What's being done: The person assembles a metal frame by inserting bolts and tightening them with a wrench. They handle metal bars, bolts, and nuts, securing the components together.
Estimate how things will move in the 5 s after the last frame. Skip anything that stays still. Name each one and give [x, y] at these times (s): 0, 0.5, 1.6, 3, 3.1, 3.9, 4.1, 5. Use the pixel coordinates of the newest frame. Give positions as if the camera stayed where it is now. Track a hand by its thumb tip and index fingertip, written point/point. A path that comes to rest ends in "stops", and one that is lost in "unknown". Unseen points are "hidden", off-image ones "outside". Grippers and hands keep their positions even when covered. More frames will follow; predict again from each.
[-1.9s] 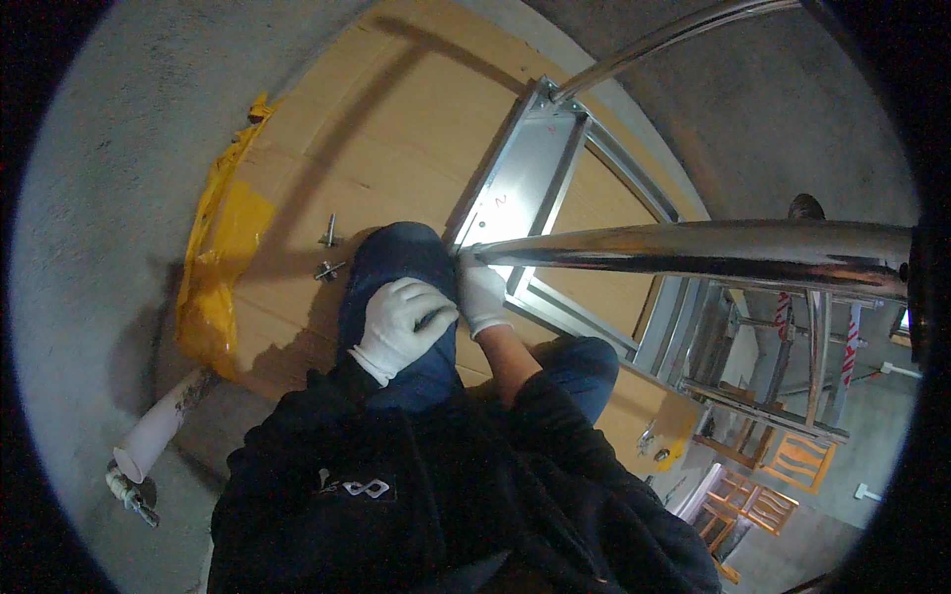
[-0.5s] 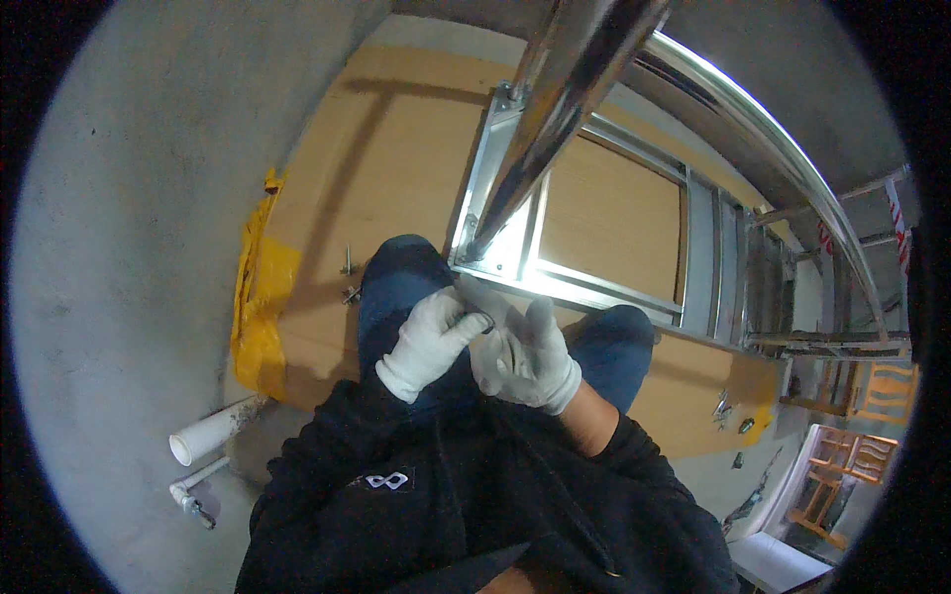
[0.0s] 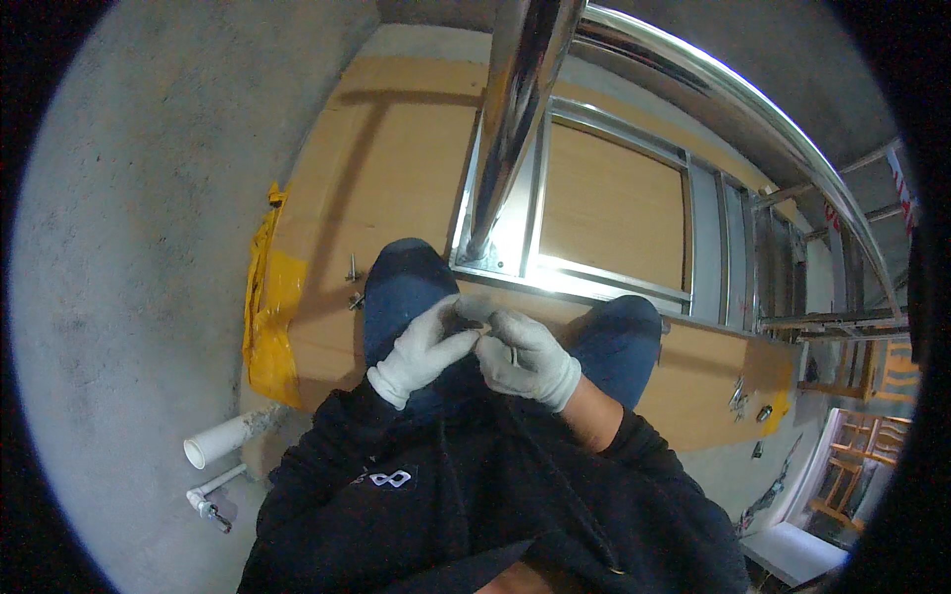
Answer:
chrome socket wrench head: [513, 356] [498, 377] hidden hidden hidden hidden hidden hidden
left hand: [471, 332]/[479, 307] [488, 345]/[501, 338] [410, 267]/[409, 257] [573, 160]/[551, 108] [569, 162]/[550, 111] [568, 171]/[545, 128] [564, 170]/[538, 125] [556, 171]/[529, 124]
right hand: [506, 313]/[460, 312] [471, 343]/[445, 344] [471, 266]/[471, 264] [453, 273]/[450, 259] [451, 278]/[450, 262] [449, 271]/[445, 257] [452, 264]/[449, 253] [450, 271]/[450, 264]

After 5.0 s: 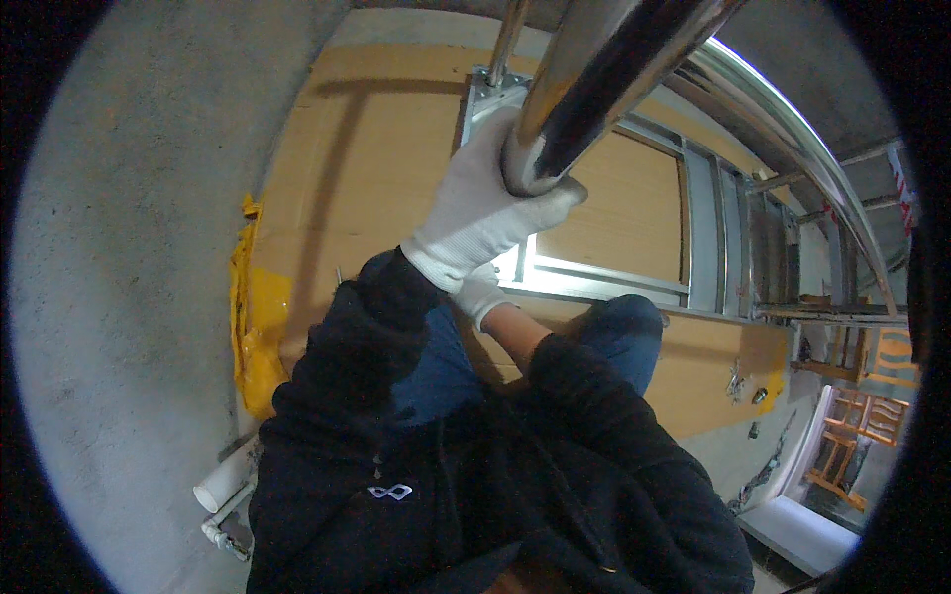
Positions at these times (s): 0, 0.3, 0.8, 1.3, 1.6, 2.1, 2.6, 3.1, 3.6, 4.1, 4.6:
left hand: [576, 195]/[541, 133] [569, 194]/[536, 134] [579, 196]/[548, 144] [578, 192]/[546, 143] [585, 195]/[555, 145] [570, 198]/[540, 147] [583, 201]/[554, 146] [573, 198]/[544, 146] [576, 205]/[544, 148] [566, 196]/[544, 162] [545, 198]/[526, 163]
right hand: [447, 274]/[446, 265] [445, 272]/[441, 259] [449, 271]/[452, 270] [447, 272]/[450, 277] [449, 268]/[454, 264] [447, 273]/[447, 273] [449, 264]/[449, 264] [449, 272]/[454, 267] [448, 265]/[450, 255] [436, 257]/[442, 242] [431, 254]/[432, 233]

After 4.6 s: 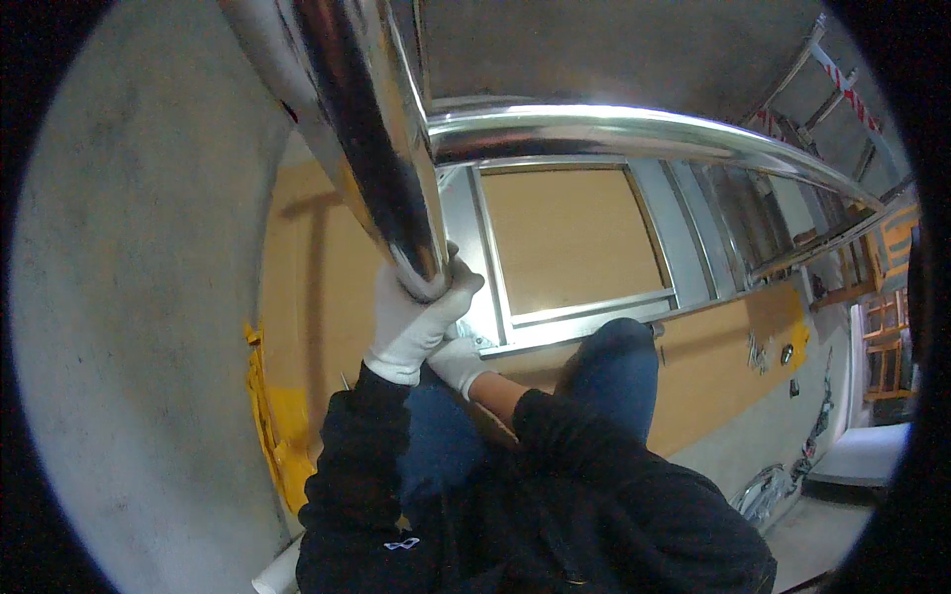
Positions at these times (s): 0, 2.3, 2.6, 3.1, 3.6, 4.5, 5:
long steel bolt with cross-shaped connector pin: [345, 382] [345, 382] [345, 382] [345, 382] [354, 382] [327, 390] [262, 331]
left hand: [475, 280]/[454, 253] [406, 261]/[386, 243] [419, 289]/[403, 266] [258, 377]/[247, 368] [353, 389]/[355, 377] [314, 397]/[317, 378] [229, 356]/[247, 300]
right hand: [424, 340]/[421, 321] [457, 367]/[457, 362] [667, 344]/[674, 343] [660, 362]/[665, 363] [672, 348]/[673, 343] [615, 284]/[606, 273] [635, 196]/[557, 136]

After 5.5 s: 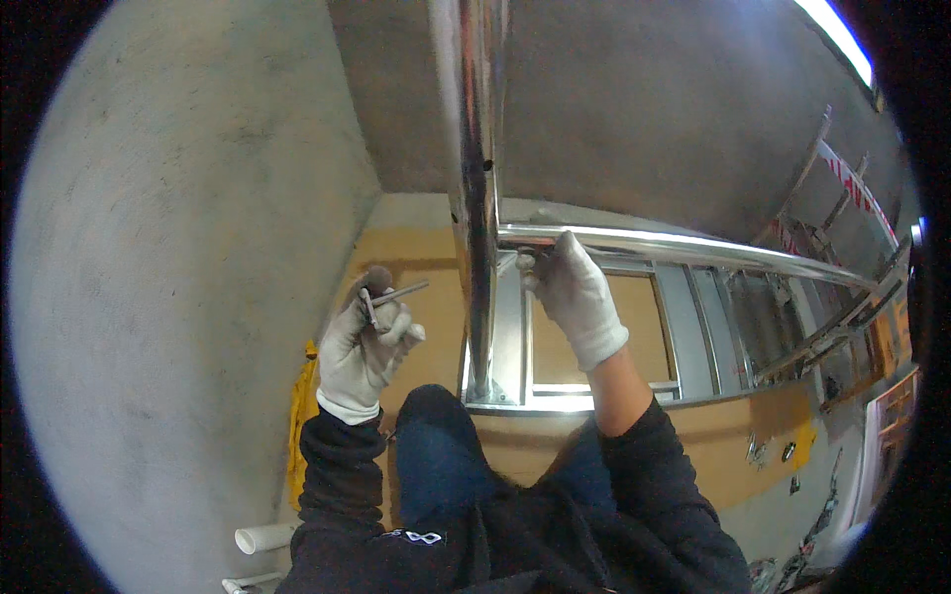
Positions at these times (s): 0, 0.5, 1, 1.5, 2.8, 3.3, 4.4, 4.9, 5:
long steel bolt with cross-shaped connector pin: [383, 300] [499, 378] [565, 416] [610, 408] [622, 404] [558, 413] [532, 420] [524, 431] [525, 434]
chrome socket wrench head: hidden hidden hidden hidden [660, 429] [599, 421] hidden hidden hidden
left hand: [347, 304]/[378, 275] [475, 371]/[489, 344] [536, 416]/[530, 393] [574, 392]/[570, 386] [611, 391]/[606, 394] [545, 401]/[557, 399] [522, 407]/[535, 402] [517, 406]/[535, 408] [517, 409]/[536, 410]
right hand: [570, 234]/[534, 231] [523, 387]/[513, 377] [558, 426]/[551, 426] [679, 410]/[668, 411] [670, 425]/[662, 420] [606, 418]/[595, 418] [577, 416]/[572, 411] [561, 419]/[555, 414] [560, 419]/[553, 413]

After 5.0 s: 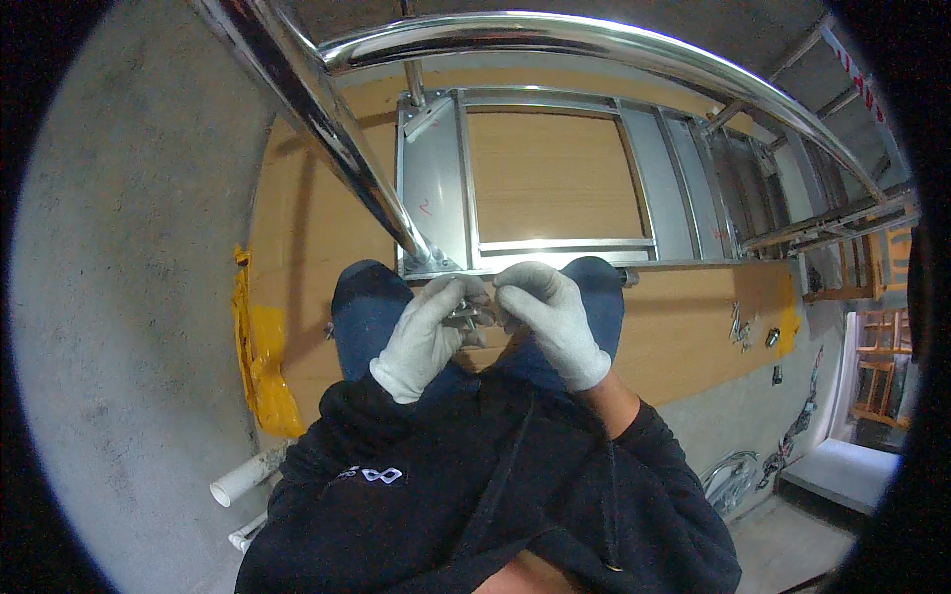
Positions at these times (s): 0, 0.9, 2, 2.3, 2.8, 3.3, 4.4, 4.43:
long steel bolt with cross-shaped connector pin: [465, 313] [464, 303] [457, 295] [456, 303] [464, 322] [467, 307] stops
chrome socket wrench head: hidden hidden hidden hidden [489, 373] [480, 340] [495, 352] [495, 352]
left hand: [446, 285]/[474, 283] [445, 282]/[461, 270] [464, 301]/[462, 286] [464, 313]/[464, 300] [459, 316]/[465, 308] [445, 297]/[461, 293] [450, 307]/[457, 300] [449, 306]/[457, 300]
right hand: [503, 294]/[495, 286] [464, 312]/[457, 295] [478, 326]/[477, 292] [478, 335]/[480, 307] [478, 345]/[476, 331] [480, 325]/[489, 311] [491, 309]/[490, 314] [490, 312]/[491, 312]

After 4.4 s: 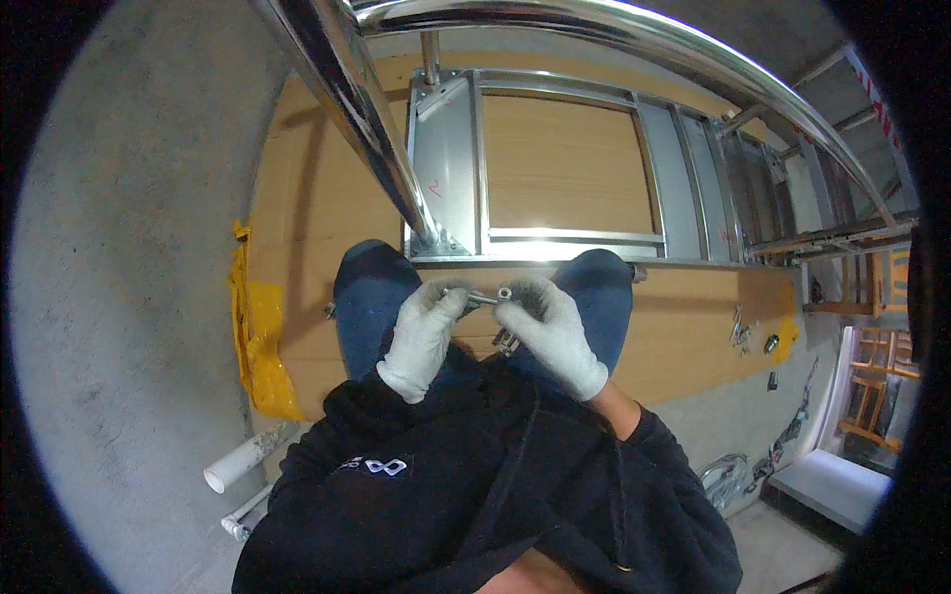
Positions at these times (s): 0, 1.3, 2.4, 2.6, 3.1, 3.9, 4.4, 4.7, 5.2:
long steel bolt with cross-shaped connector pin: [478, 298] [515, 279] [485, 303] [494, 301] [491, 304] [478, 304] stops
chrome socket wrench head: [505, 343] [535, 323] [510, 340] hidden hidden hidden hidden hidden [512, 349]
left hand: [459, 293]/[467, 287] [469, 305]/[471, 297] [478, 302]/[493, 290] [479, 303]/[491, 293] [481, 299]/[488, 294] [492, 314]/[491, 295] [488, 309]/[488, 295] [493, 315]/[489, 297] [485, 309]/[489, 296]
right hand: [503, 302]/[501, 301] [533, 294]/[531, 293] [509, 313]/[509, 305] [508, 321]/[515, 302] [497, 328]/[499, 309] [499, 329]/[497, 309] stops

